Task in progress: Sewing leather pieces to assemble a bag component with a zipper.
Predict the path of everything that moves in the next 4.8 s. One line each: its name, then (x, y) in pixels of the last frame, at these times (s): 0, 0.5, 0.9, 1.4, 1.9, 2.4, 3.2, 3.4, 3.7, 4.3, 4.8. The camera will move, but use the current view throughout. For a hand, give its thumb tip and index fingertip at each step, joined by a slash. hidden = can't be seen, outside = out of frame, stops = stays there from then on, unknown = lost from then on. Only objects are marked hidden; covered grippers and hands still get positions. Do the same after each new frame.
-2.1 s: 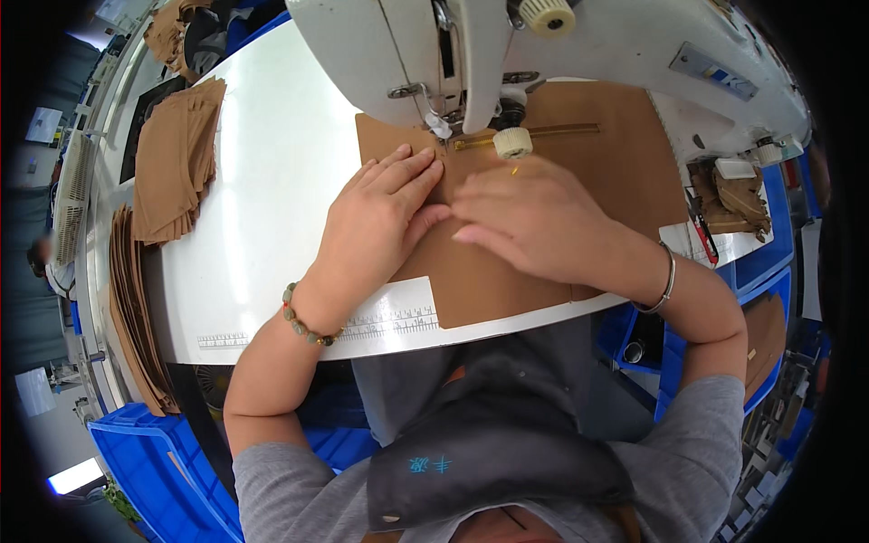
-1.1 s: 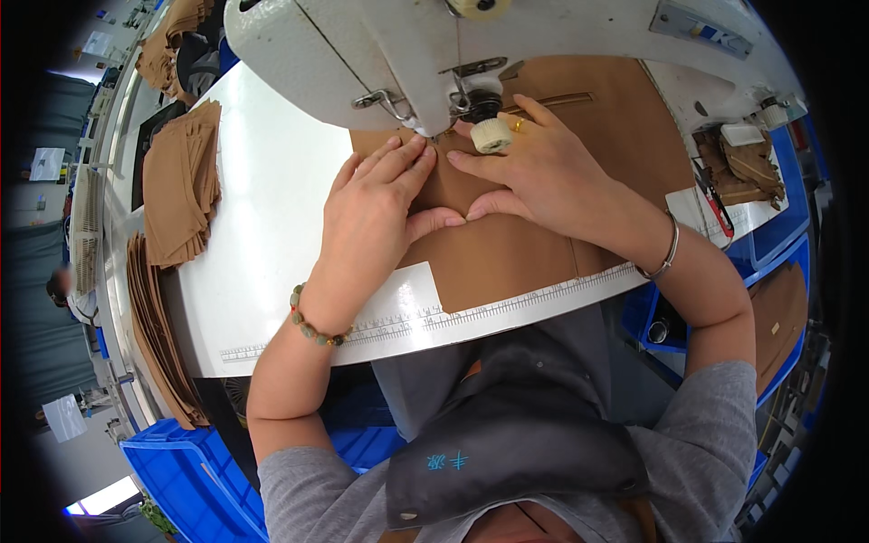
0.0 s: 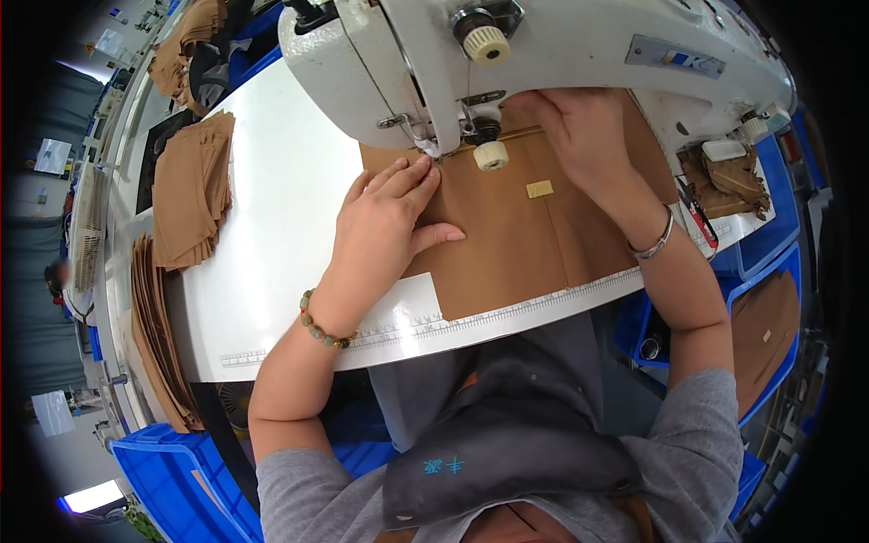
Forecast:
large brown leather panel with zipper and gold plate: (520, 187) (518, 181) (532, 173) (540, 171) (516, 183) (531, 300) (528, 296) (527, 298) (517, 296) (793, 302) (766, 343)
red and black thread snips: (698, 217) (698, 217) (698, 217) (698, 217) (687, 204) (740, 189) (477, 180) (609, 150) (677, 179) (687, 196) (695, 209)
left hand: (456, 236)/(430, 171) (450, 223)/(427, 172) (434, 213)/(436, 169) (434, 236)/(442, 189) (442, 263)/(458, 208) (459, 373)/(485, 337) (464, 360)/(483, 340) (461, 361)/(479, 342) (440, 365)/(455, 350) (365, 341)/(344, 322) (369, 335)/(350, 307)
right hand: (504, 98)/(508, 89) (472, 253)/(480, 206) (283, 252)/(371, 74) (367, 289)/(361, 233) (699, 221)/(701, 202) (736, 204)/(741, 170) (505, 184)/(480, 172) (609, 166)/(599, 139) (655, 195)/(660, 171) (776, 288)/(773, 292) (770, 322)/(788, 327)

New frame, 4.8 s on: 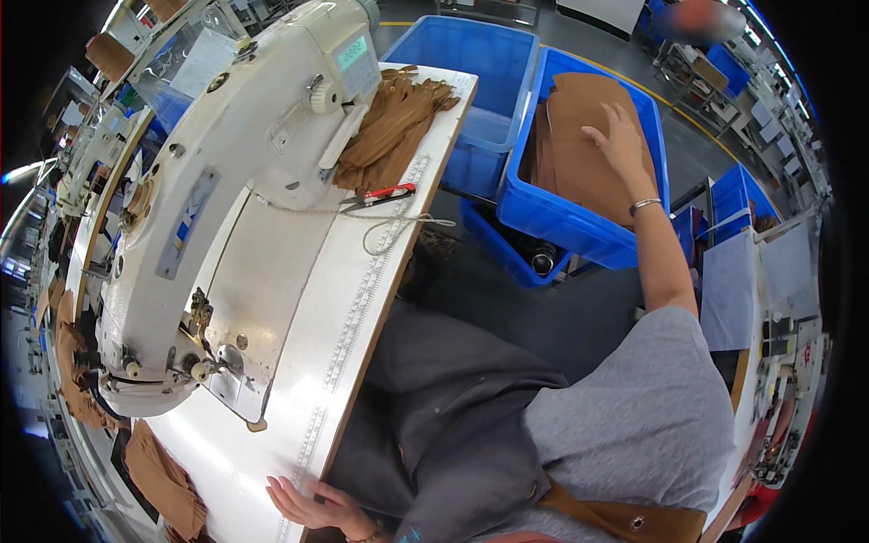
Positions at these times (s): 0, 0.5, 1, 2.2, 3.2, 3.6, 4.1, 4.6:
large brown leather panel with zipper and gold plate: (592, 144) (571, 125) stops
brown zipper with gold teeth: hidden hidden (367, 139) (310, 379) (312, 386) (311, 397) (318, 373) (312, 368)
small brown rectangular piece: hidden hidden hidden hidden (166, 487) (226, 440) (298, 416) (301, 400)
left hand: (304, 484)/(277, 478) (307, 483)/(288, 470) (311, 481)/(297, 467) (191, 451)/(178, 449) (165, 494)/(168, 508) (251, 461)/(239, 443) (264, 454)/(260, 427) (268, 412)/(253, 394)
right hand: (585, 124)/(604, 100) (420, 109)/(404, 103) (377, 116)/(368, 107) (292, 361)/(275, 369) (293, 358)/(276, 368) (290, 373)/(277, 378) (300, 362)/(271, 381) (281, 366)/(259, 375)

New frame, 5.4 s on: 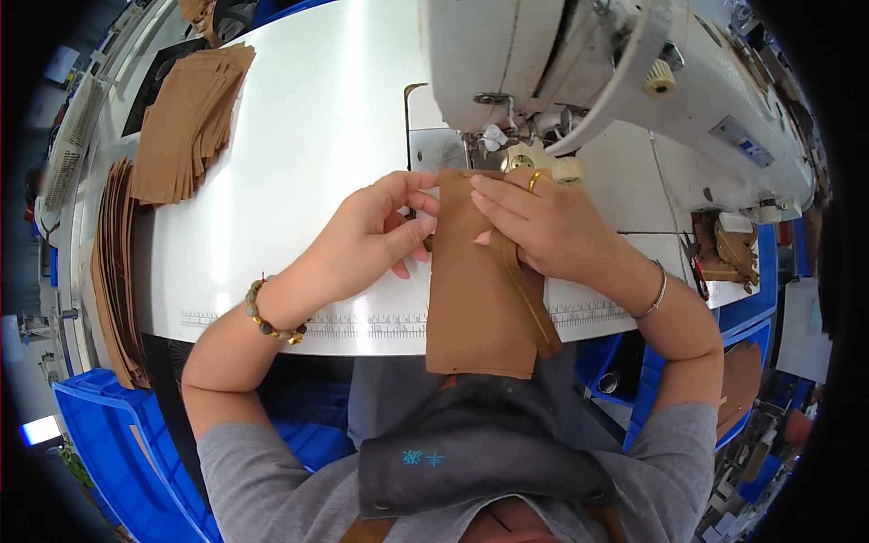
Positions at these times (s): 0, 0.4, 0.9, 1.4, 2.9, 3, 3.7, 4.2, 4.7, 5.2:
brown zipper with gold teeth: (517, 274) (520, 278) (525, 276) (532, 277) (529, 356) (529, 347) (488, 257) stops
small brown rectangular piece: (481, 274) (485, 277) (491, 273) (503, 272) (510, 250) (509, 249) (515, 250) (515, 251) (515, 257) (514, 261)
left hand: (433, 232)/(441, 203) (447, 244)/(468, 201) (443, 241)/(461, 194) (466, 251)/(467, 188) (474, 256)/(475, 184) (474, 261)/(474, 186) (456, 259)/(472, 190) (452, 258)/(465, 189) (451, 273)/(467, 198) (460, 266)/(470, 195)
right hand: (486, 239)/(481, 200) (488, 232)/(489, 203) (504, 229)/(485, 209) (506, 220)/(489, 199) (519, 366)/(497, 338) (523, 363)/(502, 336) (495, 238)/(482, 216) (492, 224)/(484, 199) (497, 233)/(493, 207) (502, 236)/(492, 201)

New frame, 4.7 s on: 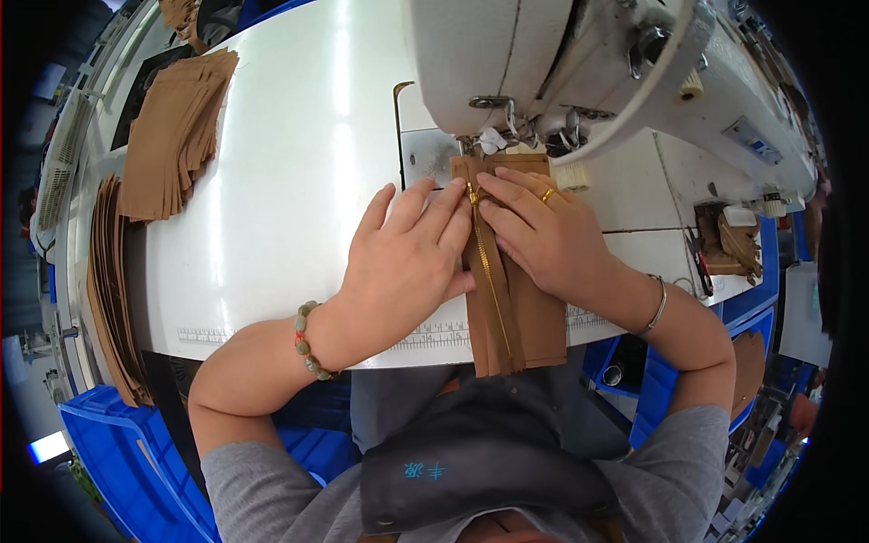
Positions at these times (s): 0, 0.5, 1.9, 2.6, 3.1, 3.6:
brown zipper with gold teeth: (486, 265) (488, 266) (494, 258) (499, 252) (485, 248) (485, 249)
small brown rectangular piece: (516, 261) (515, 265) (523, 257) (525, 250) (520, 244) (519, 244)
left hand: (451, 278)/(464, 201) (459, 271)/(467, 198) (469, 264)/(475, 181) (463, 257)/(483, 185) (468, 315)/(492, 267) (469, 326)/(493, 279)
right hand: (497, 236)/(491, 209) (502, 239)/(490, 203) (503, 220)/(489, 181) (509, 233)/(502, 200) (500, 364)/(497, 341) (495, 377)/(500, 351)

